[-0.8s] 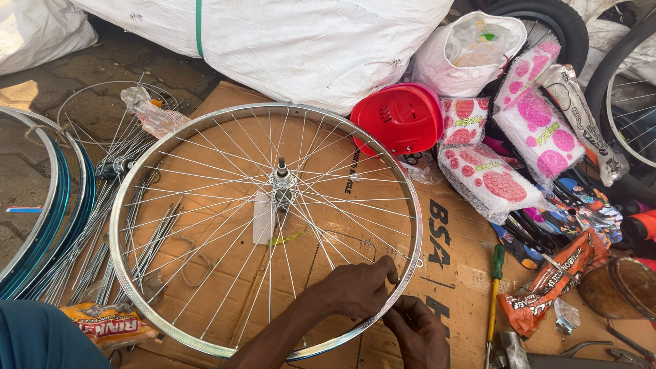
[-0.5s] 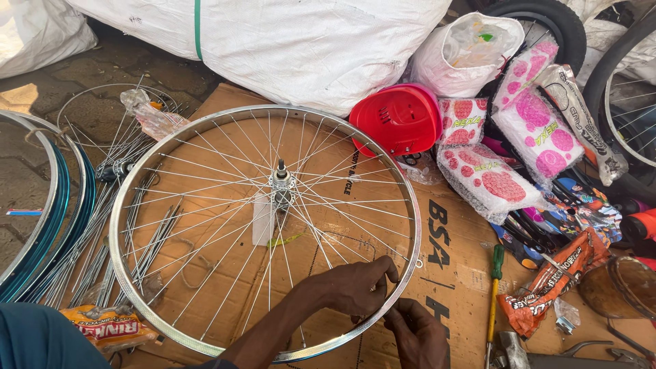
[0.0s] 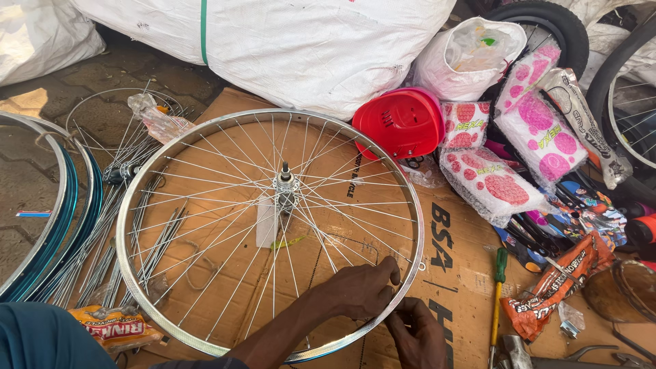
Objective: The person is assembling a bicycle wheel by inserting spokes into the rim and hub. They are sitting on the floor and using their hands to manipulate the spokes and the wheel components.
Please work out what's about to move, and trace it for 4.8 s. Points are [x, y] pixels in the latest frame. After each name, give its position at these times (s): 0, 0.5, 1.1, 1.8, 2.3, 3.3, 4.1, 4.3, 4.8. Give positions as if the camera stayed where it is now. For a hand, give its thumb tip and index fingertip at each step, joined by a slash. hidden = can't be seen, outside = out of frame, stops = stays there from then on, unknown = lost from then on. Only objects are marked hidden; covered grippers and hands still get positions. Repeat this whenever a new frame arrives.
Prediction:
left hand: [387, 289]/[388, 277] [382, 290]/[387, 275] [381, 290]/[385, 273] [360, 276]/[362, 264] [391, 278]/[386, 275] [382, 280]/[391, 270] [398, 279]/[398, 265] [392, 280]/[397, 268] [396, 279]/[397, 262]
right hand: [390, 310]/[392, 305] [389, 304]/[392, 305] [415, 301]/[423, 303] [411, 299]/[404, 290] [407, 301]/[403, 290] [398, 304]/[405, 305] [400, 299]/[398, 292] [403, 295]/[400, 291] [406, 292]/[402, 289]

